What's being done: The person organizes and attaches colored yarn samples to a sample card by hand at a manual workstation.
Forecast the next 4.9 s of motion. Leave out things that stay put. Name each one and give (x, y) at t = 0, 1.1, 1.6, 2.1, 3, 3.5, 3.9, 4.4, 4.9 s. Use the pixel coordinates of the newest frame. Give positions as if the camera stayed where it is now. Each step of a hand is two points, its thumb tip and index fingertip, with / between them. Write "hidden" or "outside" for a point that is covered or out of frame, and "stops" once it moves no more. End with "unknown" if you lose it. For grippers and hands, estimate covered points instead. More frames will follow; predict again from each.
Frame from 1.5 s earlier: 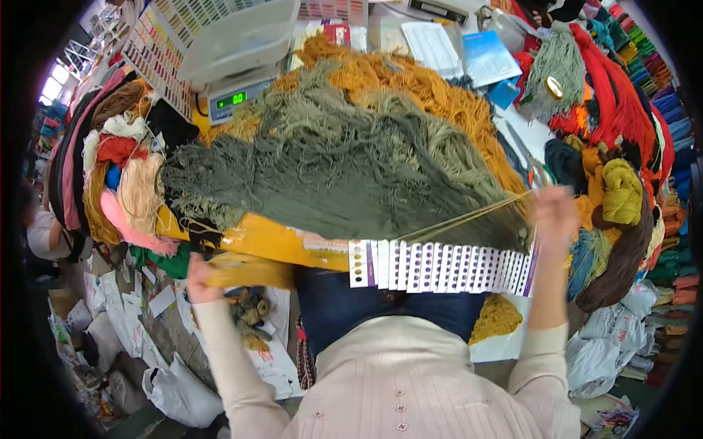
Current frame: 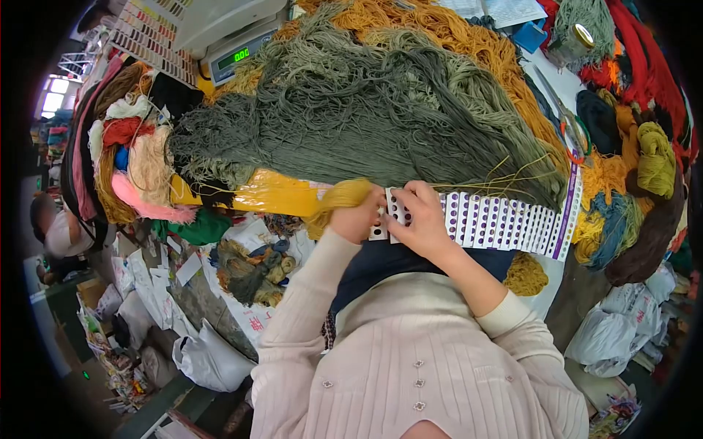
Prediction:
mustard yellow yarn bundle: (343, 198) (310, 245) (356, 244) (313, 242) (314, 209) (367, 190) (353, 193) (195, 214) (155, 158)
row of white punched sample cards: (472, 222) (470, 227) (470, 227) (470, 227) (470, 227) (487, 219) (479, 220) (492, 222) (476, 221)
mustard yarn strand: hidden hidden (387, 223) (459, 198) (558, 159) (499, 173) (501, 177) (278, 175) hidden
left hand: (379, 191)/(383, 195) (326, 236)/(350, 230) (346, 213)/(393, 205) (287, 207)/(313, 200) (338, 202)/(345, 197) (401, 197)/(402, 202) (384, 196)/(395, 187) (130, 184)/(127, 170) (127, 151)/(119, 141)
right hand: (396, 215)/(397, 196) (440, 74)/(447, 48) (405, 231)/(401, 234) (558, 197)/(551, 193) (546, 171)/(542, 170) (411, 222)/(416, 199) (418, 212)/(416, 199) (414, 215)/(416, 194) (193, 346)/(189, 336)

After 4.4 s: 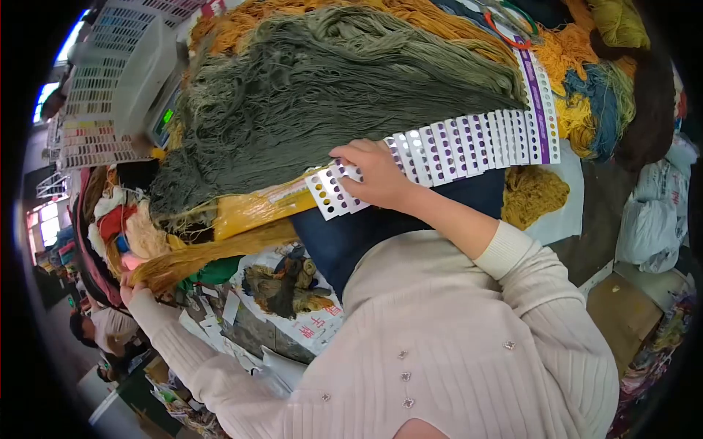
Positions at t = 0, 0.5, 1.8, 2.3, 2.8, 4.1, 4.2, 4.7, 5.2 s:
mustard yellow yarn bundle: (192, 259) (136, 232) (291, 236) (285, 230) (286, 226) (304, 175) (311, 172) (324, 171) (242, 249)
row of white punched sample cards: (439, 151) (426, 157) (426, 157) (426, 157) (426, 157) (439, 150) (441, 149) (452, 144) (432, 146)
mustard yarn strand: hidden hidden hidden hidden hidden (430, 99) (433, 99) (441, 101) (254, 184)
left hand: (132, 260)/(125, 250) (114, 238)/(105, 234) (261, 215)/(310, 182) (297, 206)/(317, 184) (300, 201)/(320, 192) (344, 164)/(346, 169) (346, 161)/(347, 165) (349, 167)/(356, 161) (216, 226)/(230, 213)
right hand: (345, 181)/(335, 160) (187, 361)/(181, 353) (311, 214)/(307, 218) (327, 203)/(322, 208) (325, 209)/(318, 208) (359, 183)/(353, 160) (359, 187)/(354, 161) (371, 165)/(363, 151) (359, 182)/(350, 154)

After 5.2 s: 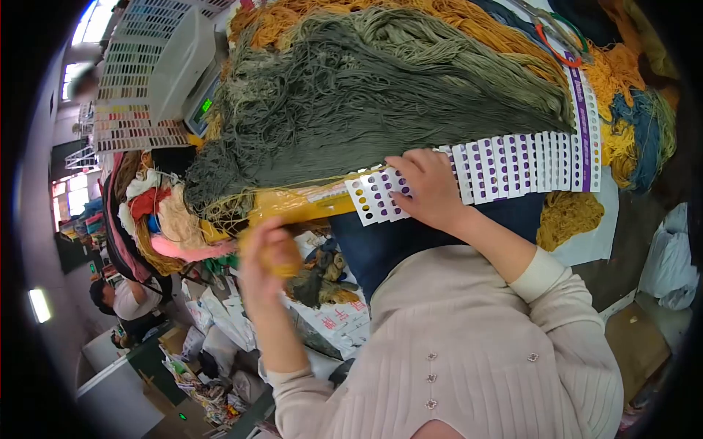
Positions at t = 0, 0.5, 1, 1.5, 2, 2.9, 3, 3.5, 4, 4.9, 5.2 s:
mustard yellow yarn bundle: (277, 250) (355, 232) (347, 228) (355, 189) (365, 176) (235, 244) (285, 237) (372, 229) (361, 233) (316, 214) (375, 173)
row of white punched sample cards: (478, 170) (479, 181) (479, 181) (479, 181) (498, 170) (485, 170) (482, 172) (477, 169) (477, 169) (477, 169) (491, 169)
mustard yarn strand: hidden hidden hidden (494, 96) (504, 111) (295, 176) (292, 180) (292, 180) (292, 180) hidden hidden
mustard yarn strand: hidden hidden hidden hidden hidden hidden hidden hidden hidden (457, 154) (487, 111)
left hand: (252, 226)/(267, 213) (333, 204)/(377, 186) (339, 207)/(363, 193) (393, 180)/(395, 183) (403, 168)/(405, 173) (197, 222)/(201, 212) (268, 219)/(286, 208) (359, 205)/(401, 189) (370, 214)/(402, 187) (349, 192)/(361, 188) (418, 172)/(417, 180)
right hand: (400, 193)/(394, 166) (394, 209)/(387, 211) (419, 193)/(413, 191) (452, 147)/(453, 145) (416, 195)/(414, 168) (418, 180)/(415, 158) (419, 182)/(416, 164) (406, 212)/(400, 212) (401, 214)/(395, 217) (521, 100)/(518, 97) (434, 172)/(437, 165)

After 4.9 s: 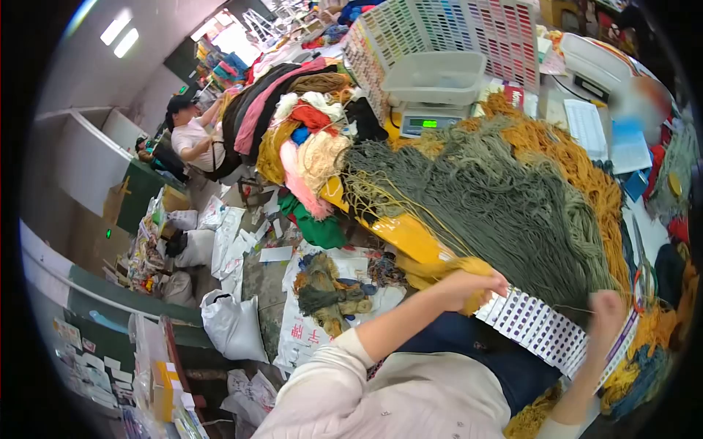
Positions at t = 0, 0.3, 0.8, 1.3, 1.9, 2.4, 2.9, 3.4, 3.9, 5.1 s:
mustard yellow yarn bundle: (461, 270) (497, 280) (500, 283) (507, 281) (506, 271) (369, 209) (477, 298) (492, 311) (491, 309) (467, 275)
row of white punched sample cards: (540, 329) (550, 335) (549, 335) (552, 335) (555, 335) (550, 331) (545, 328) stops
mustard yarn strand: (560, 306) (582, 298) (586, 300) (588, 301) (591, 306) (453, 233) (473, 231) hidden hidden hidden
left hand: (495, 277)/(498, 281) (519, 302)/(512, 306) (521, 297)/(519, 298) (525, 299)/(523, 302) (524, 287)/(527, 290) (369, 159)/(374, 156) (493, 288)/(508, 294) (501, 292)/(525, 307) (509, 299)/(526, 303) (477, 269)/(491, 269)
right hand: (604, 303)/(603, 301) (529, 309)/(535, 306) (523, 314)/(534, 300) (520, 318)/(535, 302) (534, 312)/(537, 303) (514, 318)/(533, 293) (519, 334)/(533, 307) (513, 320)/(507, 317) (523, 317)/(519, 315) (647, 326)/(646, 324)

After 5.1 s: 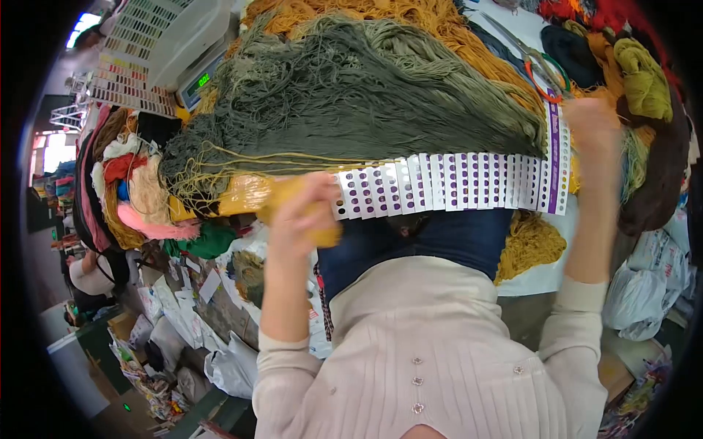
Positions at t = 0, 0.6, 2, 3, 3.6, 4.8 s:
mustard yellow yarn bundle: (291, 203) (368, 164) (290, 235) (285, 222) (380, 159) (385, 157)
row of white punched sample cards: (450, 181) (474, 176) (462, 190) (462, 190) (486, 178) (483, 177)
left hand: (296, 188)/(314, 175) (413, 166)/(412, 169) (315, 204)/(348, 178) (266, 176)/(284, 163) (427, 167)/(424, 173) (427, 166)/(425, 173)
right hand: (587, 117)/(584, 115) (421, 184)/(425, 164) (373, 205)/(374, 213) (619, 124)/(613, 116) (435, 181)/(438, 165) (442, 173)/(441, 162)

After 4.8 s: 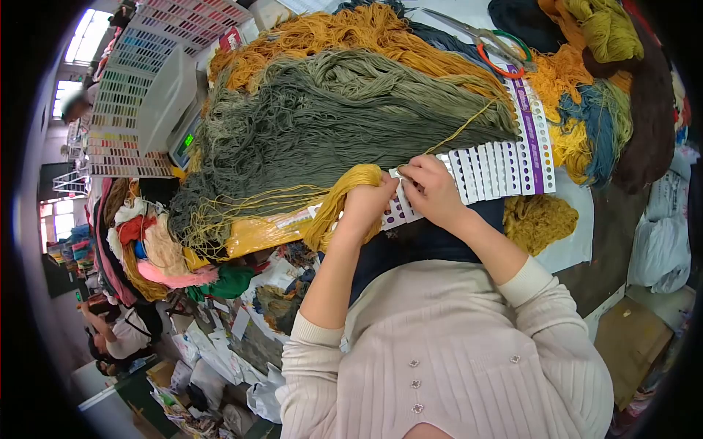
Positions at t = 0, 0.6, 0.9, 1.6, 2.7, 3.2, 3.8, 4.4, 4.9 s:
mustard yellow yarn bundle: (354, 181) (352, 183) (353, 186) (285, 279) (334, 249) (273, 261) (343, 182) (364, 175) (365, 179)
row of white punched sample cards: (448, 179) (447, 179) (433, 186) (407, 197) (407, 197) (407, 197) (433, 184) (441, 170) (442, 172)
mustard yarn strand: (464, 127) (467, 123) (466, 132) (289, 184) hidden hidden hidden hidden hidden
mustard yarn strand: hidden hidden hidden hidden hidden (472, 147) (475, 132) stops
left hand: (395, 180)/(395, 186) (386, 178)/(390, 180) (394, 184)/(401, 177) (250, 263)/(259, 251) (323, 231)/(368, 217) (216, 243)/(219, 237) (381, 176)/(386, 175) (407, 173)/(405, 180) (404, 179)/(405, 181)
right hand: (409, 183)/(405, 174) (404, 195)/(405, 178) (414, 183)/(407, 176) (412, 270)/(409, 267) (357, 244)/(353, 248) (569, 124)/(553, 106) (421, 174)/(425, 168) (423, 176)/(424, 167) (413, 191)/(414, 172)

